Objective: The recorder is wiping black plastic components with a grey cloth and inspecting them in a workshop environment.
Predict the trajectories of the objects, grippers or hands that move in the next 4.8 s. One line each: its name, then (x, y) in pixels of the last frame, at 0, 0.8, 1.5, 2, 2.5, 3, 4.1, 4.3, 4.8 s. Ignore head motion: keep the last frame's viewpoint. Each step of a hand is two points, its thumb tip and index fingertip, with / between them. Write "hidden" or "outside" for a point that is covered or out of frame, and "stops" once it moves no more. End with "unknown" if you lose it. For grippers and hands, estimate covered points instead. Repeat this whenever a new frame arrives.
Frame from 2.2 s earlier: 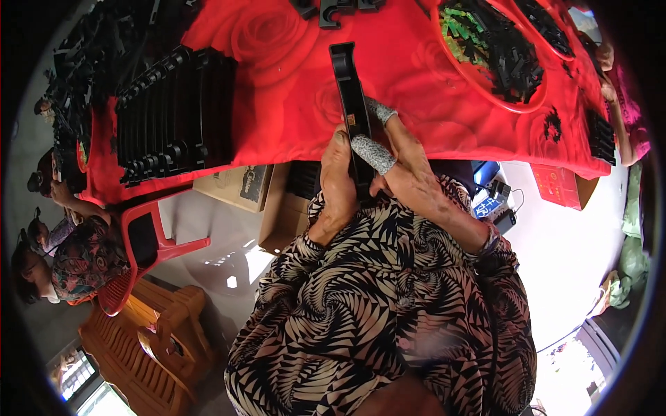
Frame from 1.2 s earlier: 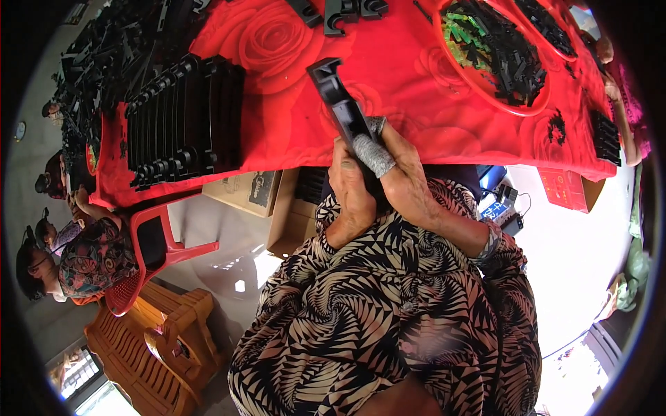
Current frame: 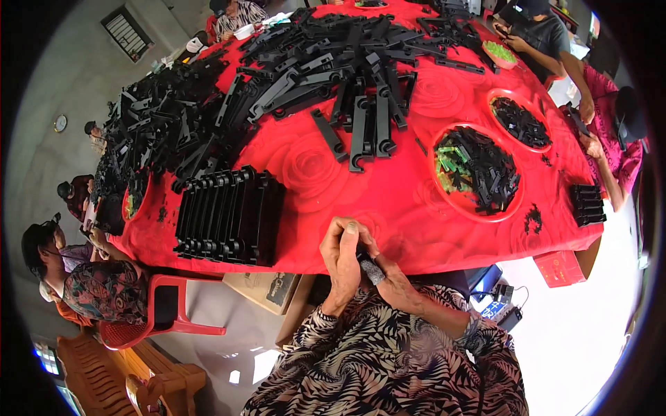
long black plastic bar with hooked ends: (363, 256) (374, 268) (360, 263) (360, 264) (355, 267) (355, 266) (371, 268) (375, 271) (373, 265)
left hand: (348, 225)/(358, 233) (365, 235)/(372, 244) (345, 230)/(354, 242) (342, 226)/(352, 237) (335, 226)/(348, 235) (333, 226)/(343, 235) (354, 231)/(362, 242) (358, 235)/(366, 247) (367, 240)/(373, 250)
right hand: (364, 265)/(360, 256) (374, 277)/(363, 261) (365, 274)/(357, 259) (362, 275)/(358, 263) (364, 283)/(355, 262) (364, 282)/(354, 264) (369, 273)/(360, 256) (373, 277)/(363, 257) (383, 282)/(368, 260)

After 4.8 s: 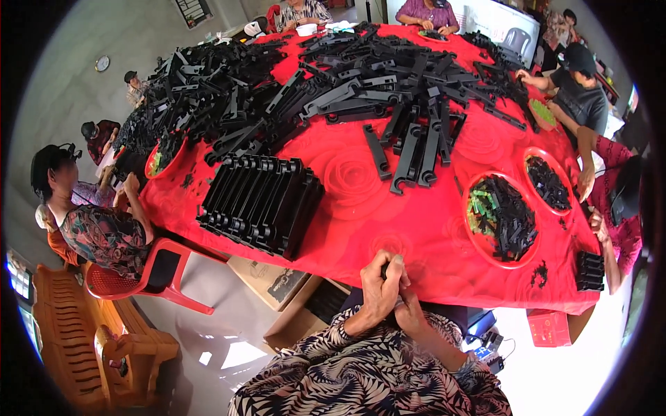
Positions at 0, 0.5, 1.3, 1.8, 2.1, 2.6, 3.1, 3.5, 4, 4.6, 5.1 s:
long black plastic bar with hooked ends: (391, 283) (395, 280) (395, 284) (382, 262) (386, 267) (382, 262) (392, 258) (396, 259) (412, 255) (412, 254) (403, 252)
left hand: (396, 257)/(398, 268) (402, 258)/(402, 266) (387, 244)/(390, 256) (351, 208)/(375, 222) (351, 212)/(372, 224) (338, 214)/(360, 221) (381, 221)/(382, 216) (386, 227)/(381, 216) (402, 260)/(402, 249) (412, 266)/(412, 251) (406, 262)/(403, 252)
right hand: (394, 301)/(386, 278) (394, 294)/(384, 285) (391, 294)/(389, 277) (380, 288)/(399, 249) (392, 300)/(404, 256) (388, 292)/(407, 257) (389, 287)/(403, 261) (399, 286)/(412, 257) (428, 279)/(434, 252) (428, 278)/(434, 256) (421, 286)/(426, 267)

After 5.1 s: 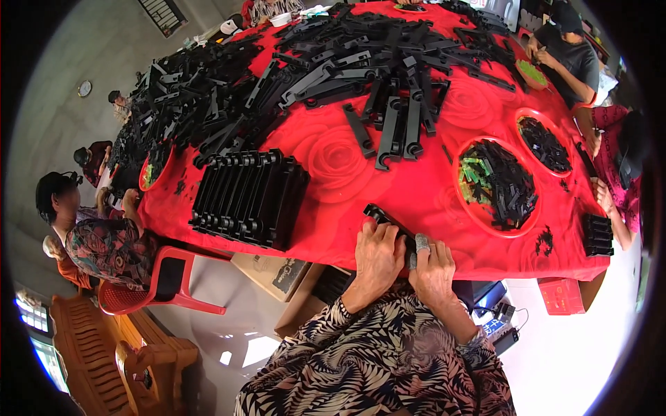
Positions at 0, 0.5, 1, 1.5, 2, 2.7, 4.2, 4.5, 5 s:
long black plastic bar with hooked ends: (396, 231) (396, 238) (391, 231) (391, 234) (390, 241) (387, 243) (373, 243) (372, 239) (379, 242)
left hand: (400, 242)/(396, 231) (393, 243)/(388, 238) (389, 236)/(382, 234) (385, 234)/(379, 233) (381, 259)/(384, 251) (356, 243)/(352, 234) (384, 261)/(376, 256) (384, 260)/(377, 255) (357, 249)/(345, 240)
right hand: (419, 264)/(422, 244) (414, 276)/(413, 255) (409, 262)/(411, 239) (406, 261)/(416, 239) (413, 263)/(413, 233) (418, 261)/(408, 230) (398, 277)/(391, 253) (399, 271)/(392, 250) (407, 260)/(406, 241)

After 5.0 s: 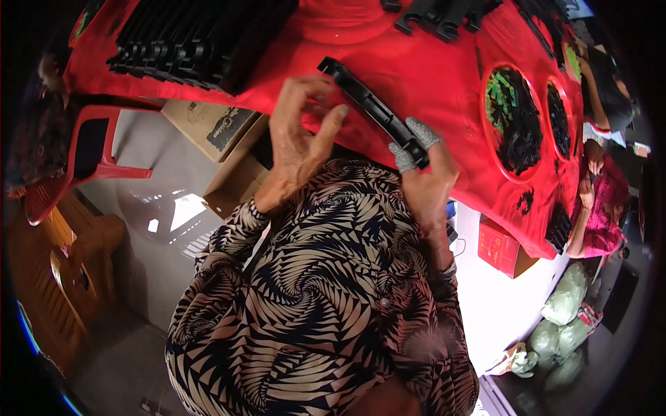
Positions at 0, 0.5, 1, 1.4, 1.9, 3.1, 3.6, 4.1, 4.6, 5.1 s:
long black plastic bar with hooked ends: (375, 110) (398, 169) (392, 108) (392, 107) (391, 107) (258, 191) (265, 180) (273, 176) (268, 174) hidden
left hand: (345, 110)/(333, 92) (394, 150)/(393, 180) (378, 95)/(396, 127) (385, 100)/(393, 123) (383, 103)/(388, 115) (263, 186)/(260, 195) (269, 177)/(263, 187) (270, 184)/(269, 188) (277, 179)/(280, 180) (268, 198)/(270, 193)
right hand: (403, 146)/(414, 124) (440, 157)/(435, 122) (425, 123)/(441, 96) (404, 140)/(419, 93) (407, 129)/(419, 98) (428, 135)/(422, 113) (433, 137)/(428, 115) (429, 128)/(423, 112) (433, 135)/(427, 112) (420, 137)/(420, 121)

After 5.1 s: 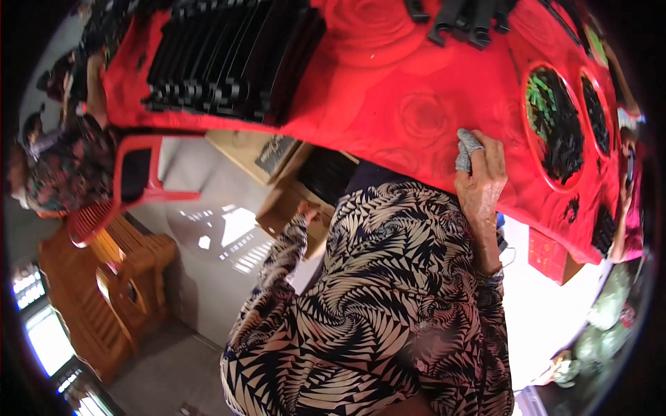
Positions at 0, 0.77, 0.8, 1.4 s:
left hand: (318, 215)/(319, 210) (406, 55)/(408, 51) (413, 25)/(410, 21) outside
right hand: (466, 154)/(465, 138) (460, 158)/(462, 137) (460, 158)/(463, 137) (454, 160)/(458, 137)

